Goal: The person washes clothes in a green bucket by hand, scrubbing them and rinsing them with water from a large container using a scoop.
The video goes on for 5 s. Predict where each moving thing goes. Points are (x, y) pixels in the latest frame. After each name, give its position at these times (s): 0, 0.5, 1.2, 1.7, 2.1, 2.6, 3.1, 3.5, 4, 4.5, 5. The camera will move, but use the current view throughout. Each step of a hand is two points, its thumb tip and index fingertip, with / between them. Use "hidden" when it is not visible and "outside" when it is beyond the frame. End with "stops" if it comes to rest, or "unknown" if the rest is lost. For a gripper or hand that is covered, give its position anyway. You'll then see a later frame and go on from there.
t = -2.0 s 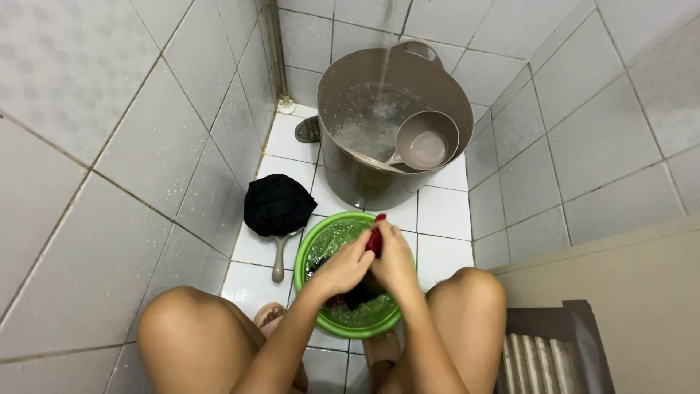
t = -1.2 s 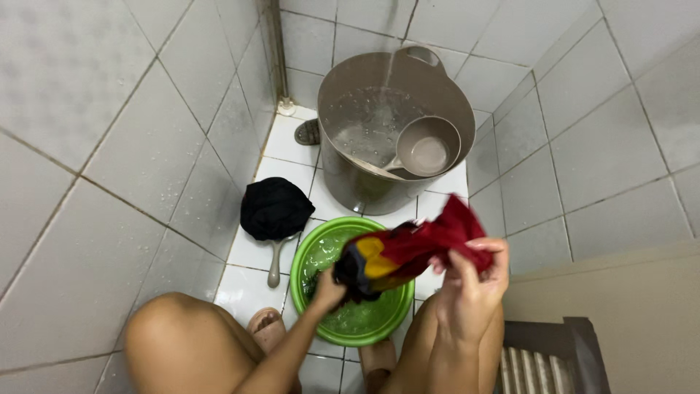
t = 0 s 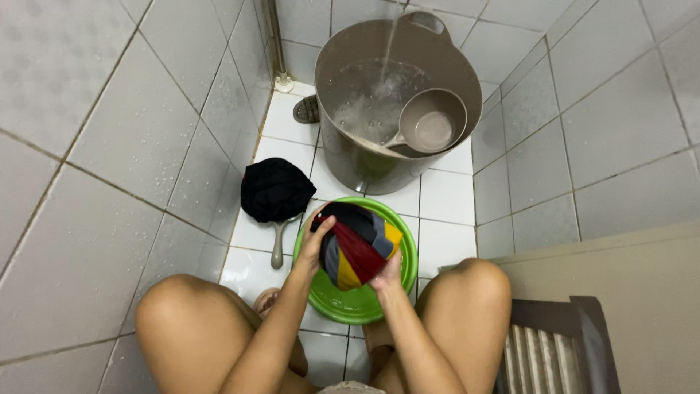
red, yellow and black garment: (354, 245) (352, 227) (359, 241) (350, 260) (349, 261) (293, 202) (277, 191) stops
green plastic basin: (357, 260) (357, 260) (357, 260) (357, 260) (357, 260) (357, 260) (357, 260) (357, 260) (358, 256) (369, 251) (376, 245)
left hand: (332, 217)/(327, 205) (359, 226)/(336, 196) (331, 220)/(333, 219) (336, 243)/(359, 248) (331, 244)/(353, 246) (254, 175)/(259, 181) (264, 185)/(238, 197) (288, 216)/(272, 221) (307, 265)/(294, 265) (323, 255)/(313, 253) (335, 240)/(327, 237)
right hand: (392, 234)/(368, 226) (399, 227)/(353, 228) (376, 231)/(382, 221) (349, 264)/(356, 244) (351, 260)/(360, 240) (311, 215)/(333, 184) (286, 195)/(307, 179) (335, 229)/(343, 224) (314, 314)/(317, 287) (339, 298)/(337, 292) (348, 286)/(349, 279)

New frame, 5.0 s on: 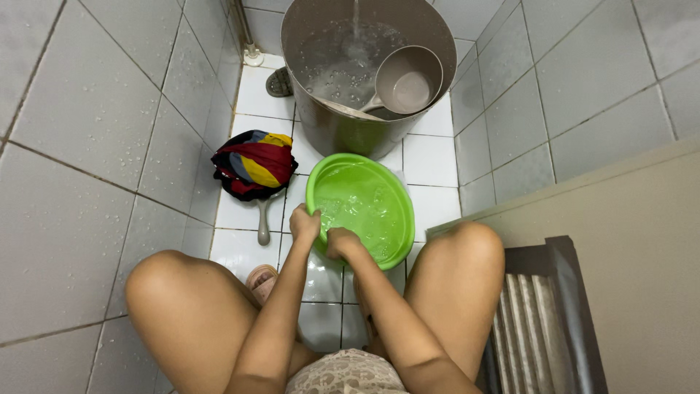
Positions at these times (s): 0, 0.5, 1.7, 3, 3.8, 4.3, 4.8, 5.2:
green plastic basin: (360, 211) (364, 212) (318, 207) (352, 211) (337, 199) (337, 200) (347, 212) (347, 212)
taupe water scoop: (407, 81) (407, 81) (407, 81) (407, 81) (405, 47) (360, 32) (298, 65) (309, 156)
left hand: (318, 210)/(310, 208) (325, 209)/(315, 200) (348, 188)/(336, 181) (308, 224)/(304, 216) (294, 237)/(277, 233) (297, 237)/(281, 233) (312, 199)/(329, 199) (307, 222)/(324, 209)
right hand: (335, 253)/(335, 248) (339, 254)/(341, 245) (323, 245)/(325, 229) (373, 144)/(372, 140) (375, 86)/(382, 88) (381, 70)/(367, 76) (333, 145)/(315, 135) (324, 217)/(313, 201)

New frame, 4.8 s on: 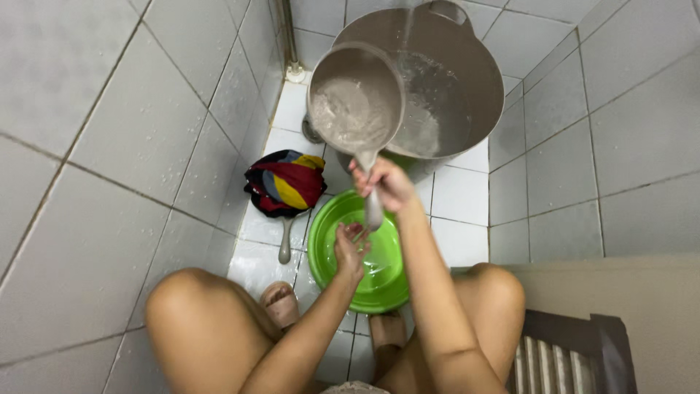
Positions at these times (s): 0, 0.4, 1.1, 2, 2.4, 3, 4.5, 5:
green plastic basin: (366, 252) (366, 252) (366, 252) (391, 242) (387, 244) (388, 247) (392, 222) (411, 222)
taupe water scoop: (355, 102) (344, 185) (399, 198) (462, 104) (446, 141) stops
left hand: (339, 222)/(355, 222) (329, 242)/(348, 231) (367, 209)/(388, 203) (345, 231)/(336, 218) (337, 251)/(324, 236) (338, 259)/(325, 239) (345, 254)/(352, 236) (380, 277)/(373, 263)
right hand: (373, 178)/(355, 165) (348, 241)/(339, 223) (368, 232)/(372, 222) (416, 152)/(417, 147) (431, 188)/(441, 186) (429, 280)/(438, 287) (399, 244)/(385, 237) (392, 226)/(379, 221)

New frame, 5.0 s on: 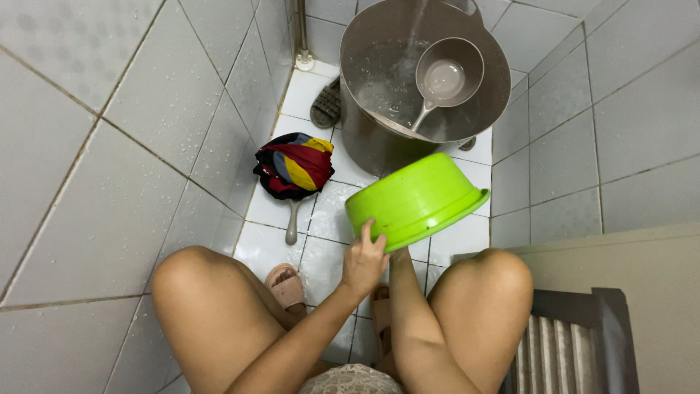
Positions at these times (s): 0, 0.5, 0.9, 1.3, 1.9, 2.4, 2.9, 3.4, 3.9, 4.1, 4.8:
red, yellow and black garment: (295, 163) (295, 163) (295, 163) (295, 163) (290, 158) (320, 155) (357, 208) (353, 204) stops
green plastic basin: (416, 204) (382, 221) (369, 228) (365, 225) (358, 232) stops
large black garment: (278, 192) (278, 192) (278, 192) (278, 192) (278, 192) (278, 192) (294, 159) (331, 173) (358, 221) (365, 185) (365, 185)
blue garment: hidden hidden hidden hidden hidden hidden hidden (288, 162) (288, 162) (293, 157) (304, 165)
left hand: (385, 254)/(379, 239) (335, 243)/(322, 223) (329, 254)/(312, 240) (328, 252)/(307, 243) (326, 253)/(311, 226) (320, 237)/(302, 224) (311, 183)/(289, 158) (329, 193)/(321, 177) (337, 195)/(324, 185) (306, 171)/(280, 154) (306, 178)/(303, 171)
right hand: (397, 211)/(384, 207) (417, 248)/(428, 258) (416, 243)/(429, 248) (403, 221)/(431, 222) (300, 183)/(296, 147) (348, 179)/(355, 153) (364, 239)/(364, 212) (378, 180)/(376, 182) (352, 231)/(357, 200) (343, 248)/(345, 215) (345, 203)/(353, 197)

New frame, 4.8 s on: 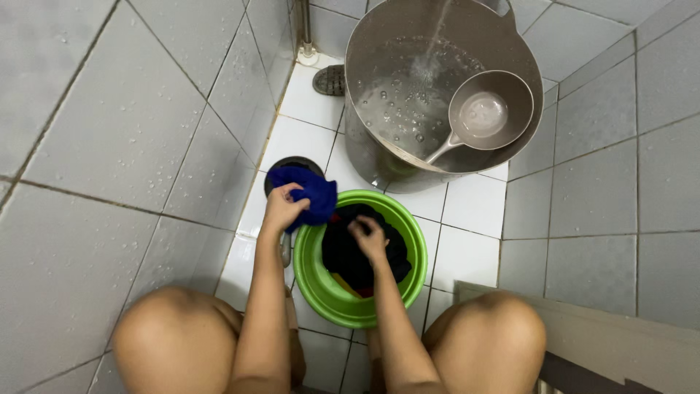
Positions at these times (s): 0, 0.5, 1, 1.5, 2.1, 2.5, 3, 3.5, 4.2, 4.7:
taupe water scoop: (490, 111) (490, 111) (490, 111) (490, 111) (490, 111) (490, 111) (490, 111) (488, 109) (437, 98) (419, 66)
blue garment: (305, 197) (374, 257) (360, 251) (365, 254) stops
small gray cloth: hidden (291, 200) (304, 188) (300, 189) (316, 216) (346, 240) (378, 268) (368, 288) stops
small black cloth: hidden (295, 172) (295, 172) (295, 172) (310, 195) (314, 203) (335, 209) (333, 203) (340, 210) (372, 244)
left hand: (308, 202)/(304, 194) (382, 263)/(392, 248) (302, 186)/(289, 171) (293, 187)/(278, 168) (315, 208)/(303, 202) (345, 233)/(339, 223) (381, 263)/(377, 249) (339, 212)/(312, 185) (369, 218)/(368, 222) (366, 262)/(358, 245)
right hand: (348, 226)/(358, 218) (410, 207)/(393, 204) (345, 261)/(355, 219) (340, 249)/(352, 221) (349, 237)/(357, 220) (399, 228)/(387, 221) (489, 150)/(488, 147) (457, 122)/(459, 123) (441, 128)/(438, 134) (437, 117)/(420, 127)

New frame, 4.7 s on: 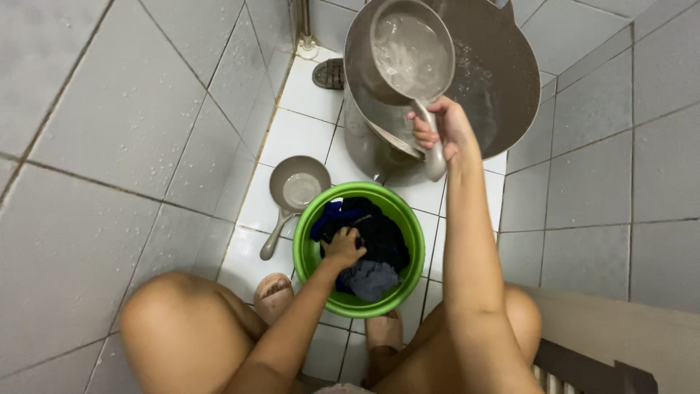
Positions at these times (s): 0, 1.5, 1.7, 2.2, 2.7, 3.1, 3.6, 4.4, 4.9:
taupe water scoop: (411, 57) (361, 173) (365, 176) (354, 207) (424, 44) (477, 67) (437, 80) (399, 149) (380, 234)
small black cloth: (370, 234) (384, 245) stops
left hand: (364, 252)/(356, 236) (333, 220)/(341, 203) (329, 221)/(345, 207) (335, 212)/(348, 201) (366, 214)/(367, 209) (369, 208)/(368, 203) (376, 209)/(372, 200) (337, 211)/(339, 209) (325, 217)/(333, 223)
right hand: (430, 106)/(413, 116) (345, 230)/(344, 217) (347, 228)/(346, 213) (347, 220)/(349, 212) (412, 114)/(440, 100) (467, 108)/(476, 105) (452, 105)/(443, 115) (433, 218)/(416, 223) (398, 268)/(398, 274)

